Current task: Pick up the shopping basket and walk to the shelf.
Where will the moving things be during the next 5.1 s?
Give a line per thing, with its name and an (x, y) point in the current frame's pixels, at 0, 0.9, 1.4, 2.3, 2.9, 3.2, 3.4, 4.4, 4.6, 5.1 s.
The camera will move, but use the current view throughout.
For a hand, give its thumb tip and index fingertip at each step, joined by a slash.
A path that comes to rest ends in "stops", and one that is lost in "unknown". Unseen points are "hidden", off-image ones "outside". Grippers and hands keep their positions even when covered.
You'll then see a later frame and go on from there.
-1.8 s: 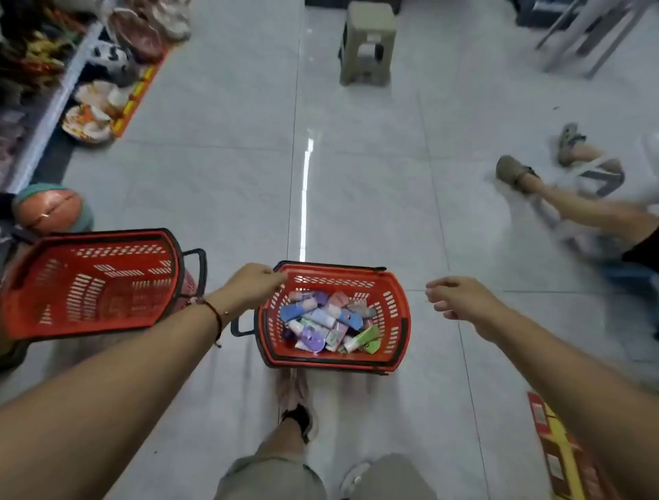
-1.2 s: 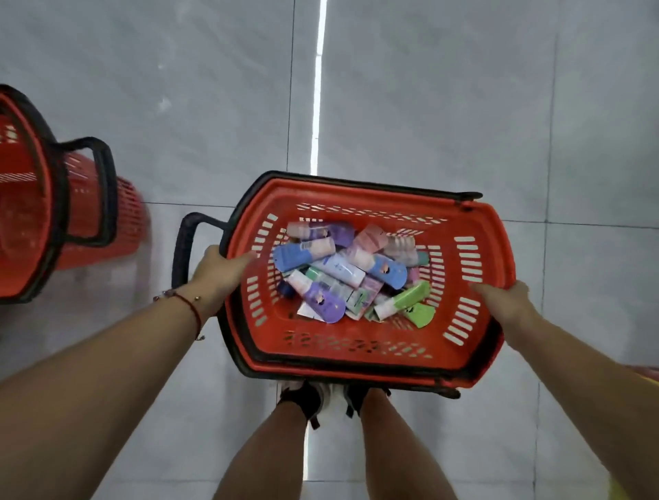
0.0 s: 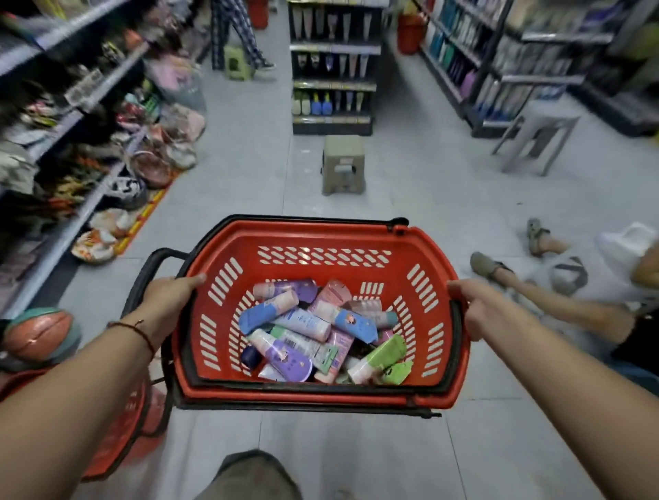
red shopping basket: (321, 312) (278, 167) (293, 122) (284, 62) (291, 48) (289, 48) (284, 50) (268, 116) (271, 121) (271, 122)
left hand: (212, 277)/(205, 287) (211, 150)/(206, 159) (238, 112)/(233, 120) (242, 56)/(239, 63) (254, 44)/(251, 52) (256, 46)/(254, 52) (251, 49)/(251, 54) (251, 127)/(252, 134) (256, 133)/(257, 140) (259, 113)/(258, 117)
right hand: (444, 295)/(441, 301) (351, 150)/(351, 158) (351, 105)/(350, 109) (330, 49)/(328, 49) (330, 34)/(330, 34) (325, 35)/(324, 34) (317, 37)/(316, 38) (275, 99)/(278, 102) (276, 104)/(278, 107) (272, 107)/(267, 110)

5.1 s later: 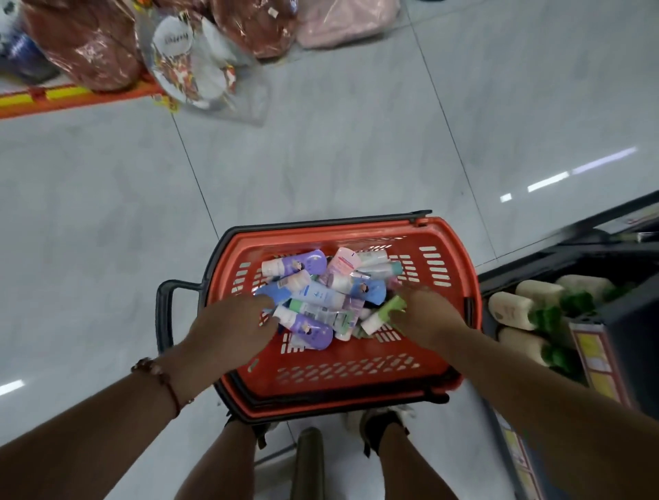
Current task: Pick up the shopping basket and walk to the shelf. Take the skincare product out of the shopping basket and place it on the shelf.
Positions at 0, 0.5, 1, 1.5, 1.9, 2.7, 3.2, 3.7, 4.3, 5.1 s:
blue cartoon tube with white cap: (360, 288) (349, 284) (383, 308) outside outside outside outside outside outside outside
blue cartoon tube with white cap: (280, 290) (291, 284) (317, 303) outside outside outside outside outside outside outside
left hand: (273, 311)/(273, 301) (286, 297)/(286, 274) (319, 312)/(305, 308) (454, 484)/(450, 484) outside outside outside outside outside outside/(530, 478)
right hand: (391, 307)/(391, 277) (365, 299)/(359, 269) (389, 322)/(402, 322) outside outside outside outside (586, 499)/(589, 499) outside (548, 486)/(556, 489)

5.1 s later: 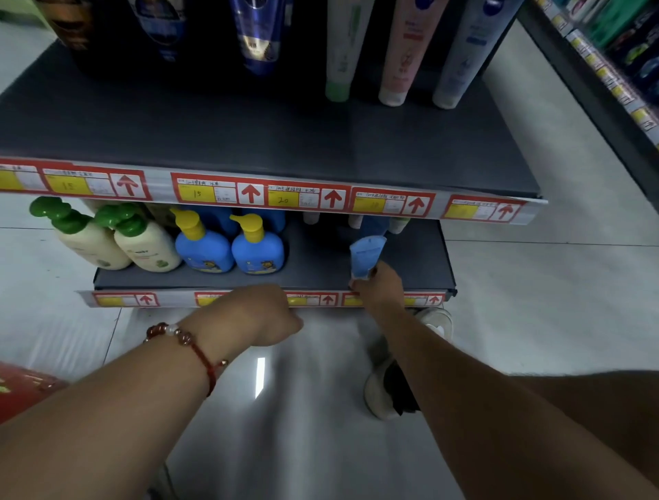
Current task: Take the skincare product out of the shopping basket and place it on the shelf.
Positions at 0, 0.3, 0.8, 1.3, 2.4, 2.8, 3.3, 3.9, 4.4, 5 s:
purple cartoon tube with white cap: hidden hidden hidden hidden outside outside hidden (228, 205) (330, 178) (308, 163)
pale blue Nivea tube: hidden hidden hidden outside outside outside hidden (326, 268) (447, 174) (505, 76)
left hand: (302, 314)/(285, 308) (299, 318)/(283, 308) (188, 361)/(173, 359) outside outside outside unknown
right hand: (351, 280)/(363, 271) (348, 279)/(363, 267) (297, 314)/(305, 305) outside outside outside unknown

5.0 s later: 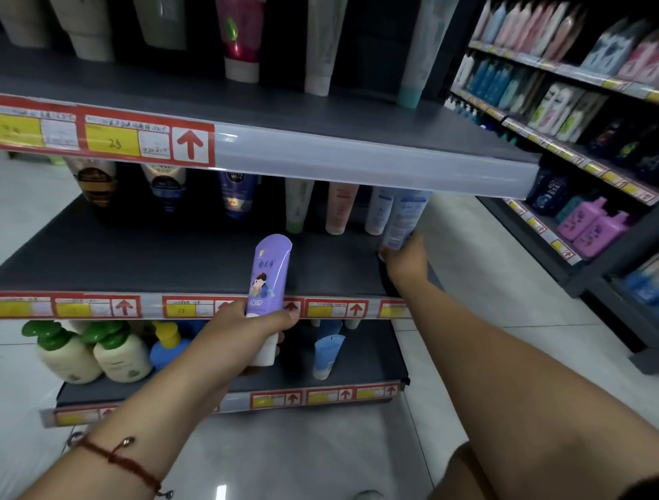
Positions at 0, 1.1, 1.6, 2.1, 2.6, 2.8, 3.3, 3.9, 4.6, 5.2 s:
purple cartoon tube with white cap: (267, 294) (220, 397) (266, 348) (285, 330) (280, 333) stops
left hand: (297, 309)/(287, 311) (239, 405)/(246, 412) (176, 426)/(174, 409) (191, 406)/(189, 400) (166, 429)/(166, 406) (90, 462)/(91, 438) outside outside outside outside
right hand: (382, 249)/(396, 238) (215, 446)/(208, 431) (240, 382)/(264, 359) (269, 344)/(285, 338) (253, 368)/(278, 358) (191, 417)/(218, 383) outside outside outside outside

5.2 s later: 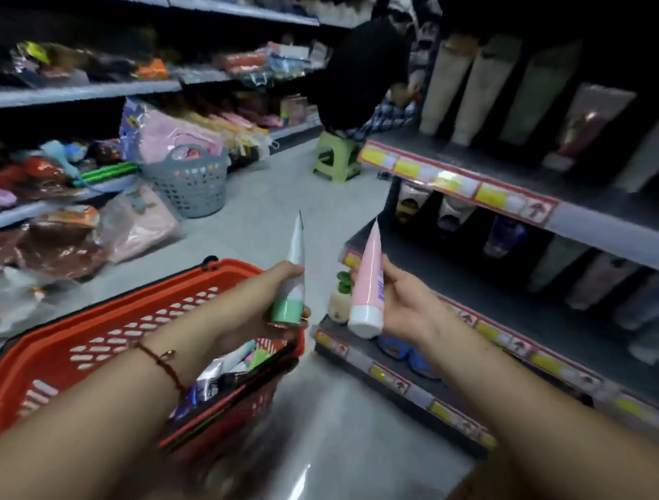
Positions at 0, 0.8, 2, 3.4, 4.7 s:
white tube with mint green cap: (292, 276) (525, 355) (503, 318) (558, 281) (548, 276)
pink Nivea tube: (369, 280) (554, 386) (615, 301) stops
left hand: (303, 268)/(309, 292) (544, 347)/(546, 369) (520, 317)/(507, 330) (493, 335)/(489, 325) (279, 330)/(275, 321)
right hand: (375, 259)/(359, 269) (557, 369)/(515, 362) (597, 313)/(618, 308) (534, 292)/(549, 288) (326, 308)/(330, 296)

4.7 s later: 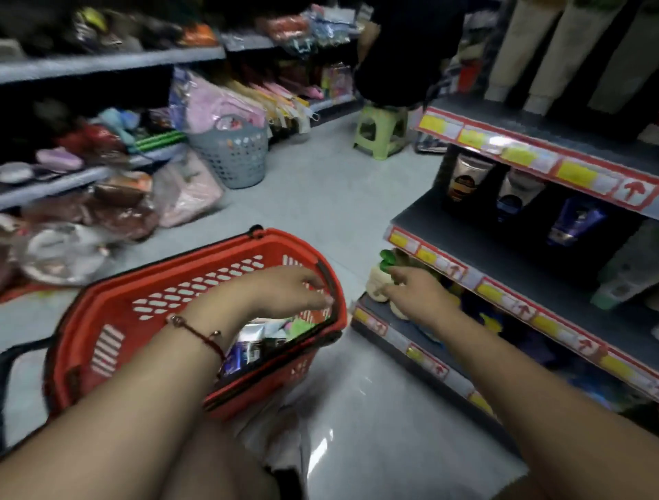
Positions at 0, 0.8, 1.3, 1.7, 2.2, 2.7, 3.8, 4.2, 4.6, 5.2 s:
pink Nivea tube: hidden (234, 321) (221, 345) (252, 265) (483, 364) (574, 436) (569, 356) (576, 359) (592, 361) outside
lime green tube with white cap: (300, 329) (300, 329) (267, 331) (299, 272) (541, 338) outside outside outside stops
left hand: (331, 301)/(326, 292) (234, 340)/(220, 329) (234, 342)/(218, 355) (262, 256)/(268, 272) (532, 373)/(521, 377) (629, 459)/(605, 460) (613, 369)/(592, 363) (618, 369)/(599, 367) (632, 377)/(615, 370) (599, 341)/(587, 333)
right hand: (377, 284)/(380, 273) (292, 334)/(284, 328) (278, 325)/(286, 320) (307, 259)/(306, 267) (481, 354)/(465, 342) (570, 435)/(546, 418) (596, 419)/(621, 420) (600, 424)/(620, 441) (610, 385)/(584, 383) outside

